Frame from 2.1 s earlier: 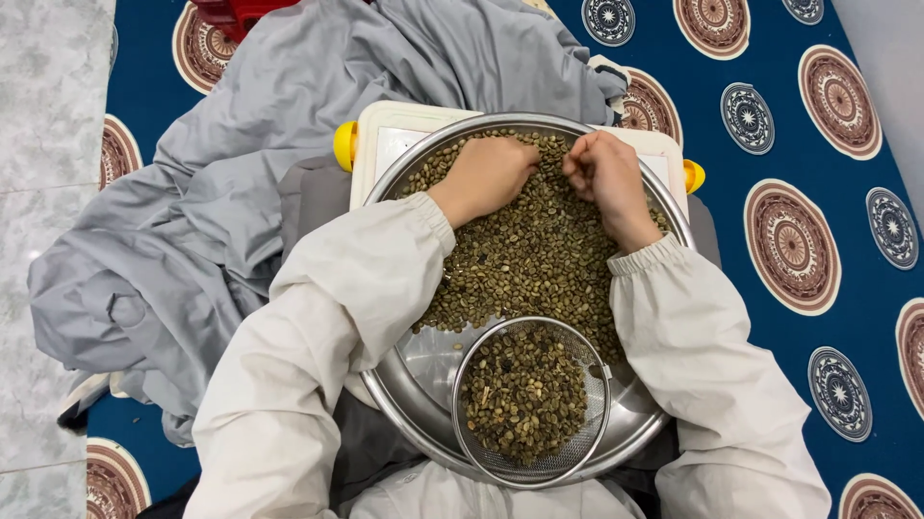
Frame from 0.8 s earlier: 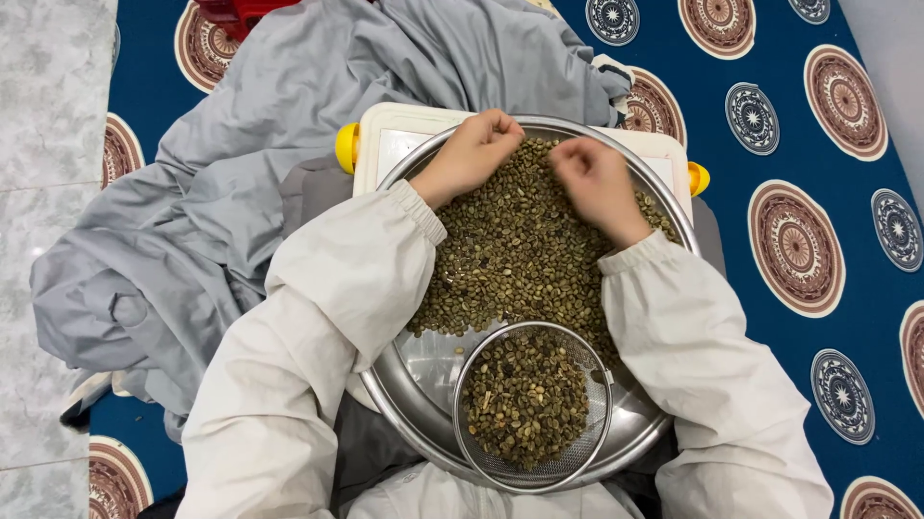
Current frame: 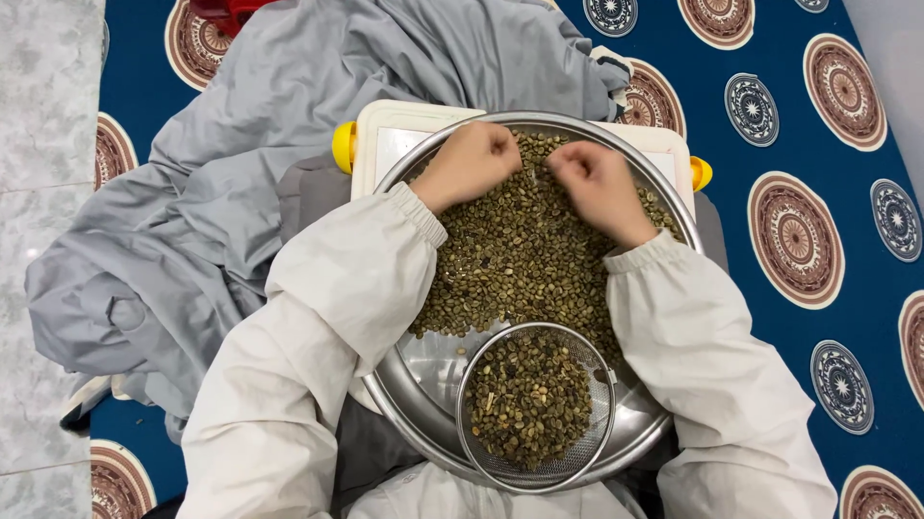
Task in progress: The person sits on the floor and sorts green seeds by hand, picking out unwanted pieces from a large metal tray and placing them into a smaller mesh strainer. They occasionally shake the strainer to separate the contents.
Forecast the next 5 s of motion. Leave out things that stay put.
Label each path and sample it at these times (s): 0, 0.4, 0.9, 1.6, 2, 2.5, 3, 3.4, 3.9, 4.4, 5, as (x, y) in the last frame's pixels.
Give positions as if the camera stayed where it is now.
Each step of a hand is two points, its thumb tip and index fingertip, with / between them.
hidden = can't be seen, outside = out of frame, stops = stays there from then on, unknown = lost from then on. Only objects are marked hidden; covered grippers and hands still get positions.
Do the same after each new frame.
left hand: (511, 154)/(513, 167) (511, 202)/(511, 199) (517, 186)/(512, 175) (505, 179)/(514, 180) (515, 187)/(522, 183) (515, 148)/(511, 171) (515, 192)/(512, 189) (518, 164)/(519, 171) (502, 153)/(502, 177) (502, 149)/(499, 173) (508, 169)/(508, 177)
right hand: (557, 169)/(551, 164) (560, 203)/(547, 193) (548, 186)/(545, 183) (532, 186)/(533, 183) (565, 181)/(552, 179) (547, 190)/(544, 180) (549, 189)/(538, 179) (572, 169)/(565, 171) (540, 176)/(539, 169) (588, 163)/(579, 158) (540, 192)/(549, 187)

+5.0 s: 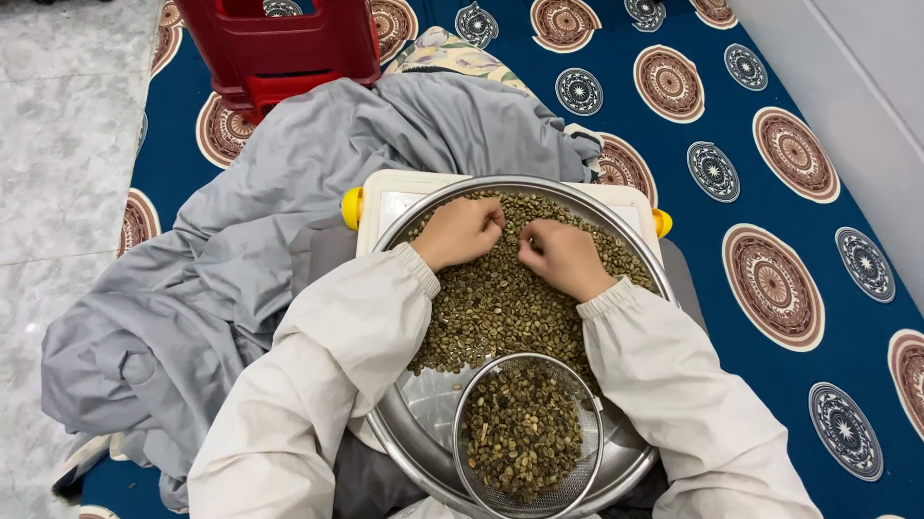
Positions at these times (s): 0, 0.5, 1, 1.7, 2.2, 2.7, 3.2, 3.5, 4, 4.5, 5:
left hand: (491, 225)/(491, 232) (502, 233)/(504, 225) (502, 195)/(492, 225) (493, 279)/(491, 278) (490, 247)/(492, 257) (499, 272)/(501, 271) (482, 235)/(487, 249) (498, 269)/(498, 266) (496, 269)/(498, 264) (494, 275)/(494, 270) (499, 252)/(494, 252)
right hand: (520, 246)/(529, 241) (533, 247)/(527, 243) (536, 250)/(526, 248) (546, 252)/(538, 253) (526, 279)/(522, 274) (530, 275)/(521, 262) (548, 245)/(541, 243) (527, 275)/(524, 271) (563, 240)/(555, 242) (528, 282)/(522, 274) (541, 252)/(530, 250)

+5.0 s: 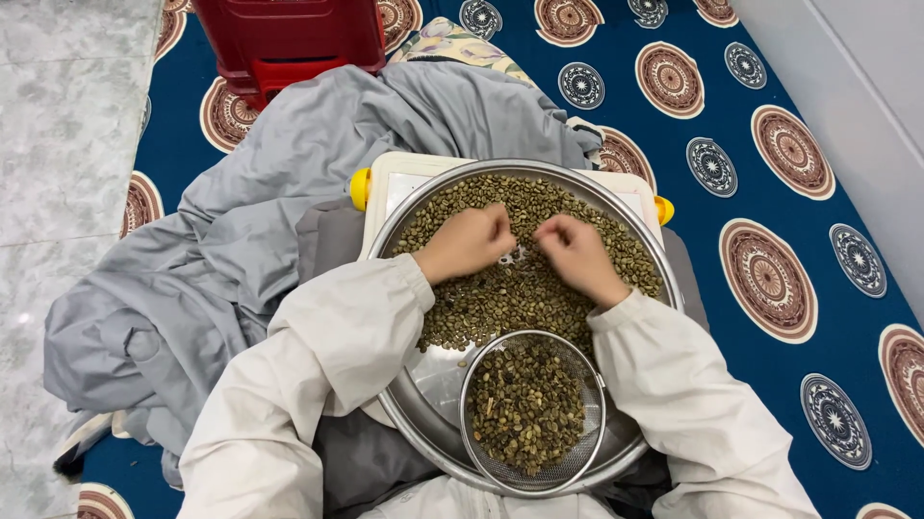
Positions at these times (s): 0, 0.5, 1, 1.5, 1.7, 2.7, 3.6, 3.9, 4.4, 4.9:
left hand: (505, 237)/(500, 237) (499, 257)/(495, 259) (506, 241)/(506, 228) (476, 219)/(477, 231) (477, 234)/(483, 243) (480, 223)/(484, 237) (486, 239)/(488, 227) (474, 190)/(472, 201) (460, 219)/(468, 236) (474, 231)/(477, 228)
right hand: (546, 238)/(536, 236) (525, 261)/(521, 254) (534, 247)/(536, 243) (535, 240)/(526, 239) (519, 261)/(512, 251) (522, 227)/(516, 232) (503, 246)/(508, 239) (548, 205)/(539, 206) (494, 238)/(480, 226) (503, 223)/(500, 220)

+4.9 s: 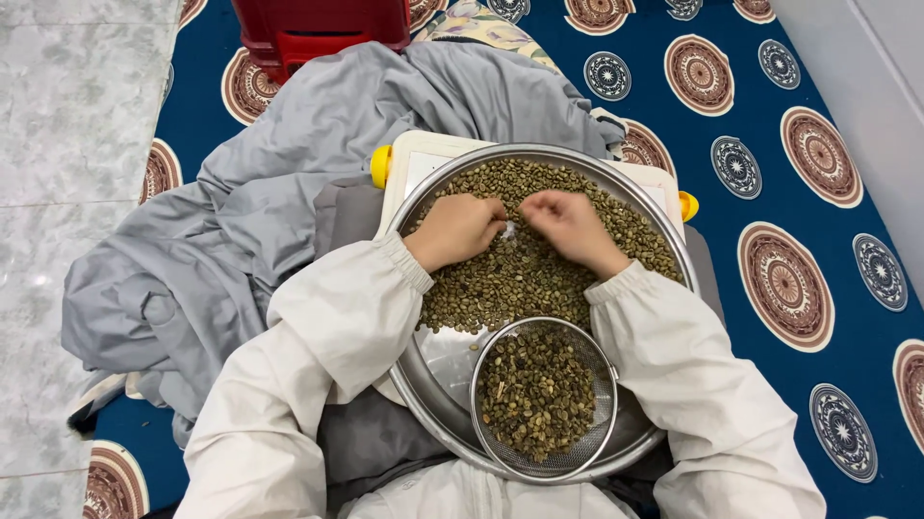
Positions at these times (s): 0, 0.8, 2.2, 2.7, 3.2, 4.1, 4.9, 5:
handful of picked green seeds: hidden hidden (566, 237) hidden hidden (565, 219) (574, 206) (575, 205)
left hand: (496, 221)/(499, 218) (499, 166)/(505, 170) (492, 231)/(497, 233) (499, 246)/(499, 243) (495, 220)/(500, 236) (500, 180)/(495, 196) (495, 232)/(502, 227) (495, 227)/(503, 225)
right hand: (526, 215)/(522, 212) (524, 236)/(521, 231) (560, 226)/(555, 228) (546, 218)/(524, 215) (530, 244)/(521, 235) (561, 201)/(546, 209) (568, 188)/(565, 194) (588, 190)/(564, 189)

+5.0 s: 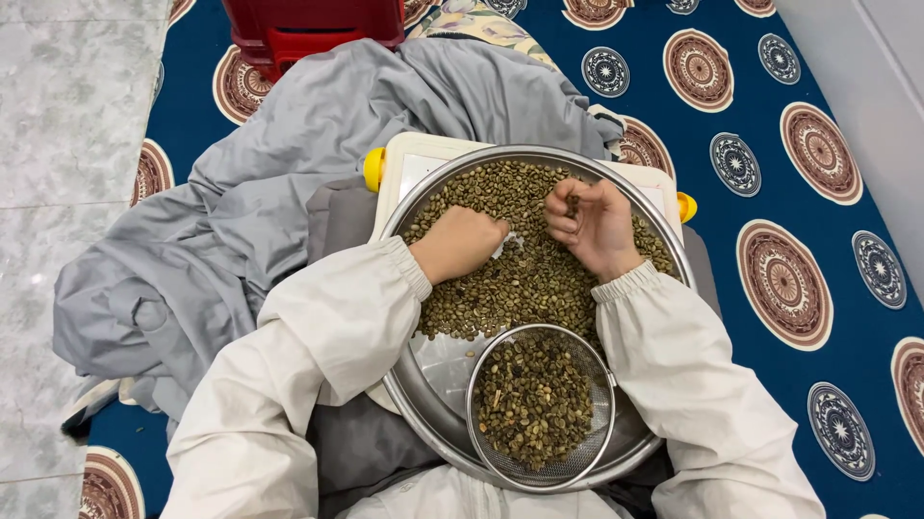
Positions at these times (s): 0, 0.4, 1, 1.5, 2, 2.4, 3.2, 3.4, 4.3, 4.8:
handful of picked green seeds: (572, 205) (569, 212) (564, 222) (560, 231) hidden hidden hidden (565, 231) hidden hidden
left hand: (491, 227)/(499, 225) (492, 190)/(481, 213) (494, 208)/(499, 225) (499, 232)/(491, 237) (488, 191)/(485, 197) (486, 227)/(490, 233) (491, 227)/(497, 222) (492, 227)/(497, 220) (509, 284)/(513, 293) (490, 334)/(520, 325)
right hand: (584, 189)/(560, 189) (529, 249)/(519, 237) (518, 240)/(520, 233) (551, 216)/(538, 213) (535, 224)/(522, 217) (513, 239)/(504, 229) (537, 220)/(533, 224) (565, 213)/(556, 216) (557, 393)/(518, 383) (565, 285)/(552, 272)

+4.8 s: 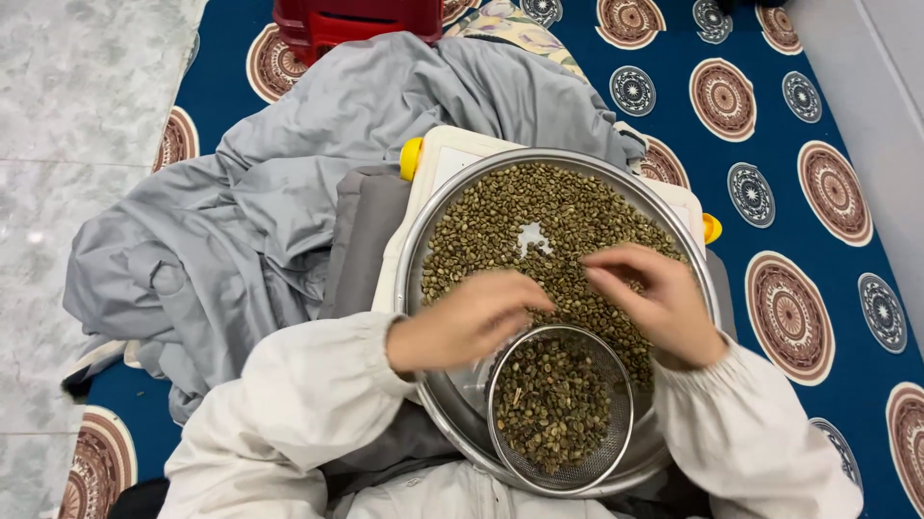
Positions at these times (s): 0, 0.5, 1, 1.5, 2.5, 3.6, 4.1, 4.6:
left hand: (521, 315)/(552, 308) (462, 275)/(454, 274) (463, 266)/(462, 262) (449, 255)/(464, 253) (454, 254)/(454, 247) (452, 262)/(450, 265) (474, 234)/(463, 247) (450, 237)/(456, 241)
right hand: (595, 276)/(584, 263) (480, 272)/(474, 267) (497, 263)/(500, 260) (512, 241)/(496, 245) (492, 247)/(488, 243) (486, 260)/(477, 254) (511, 246)/(506, 242) (480, 243)/(481, 243)

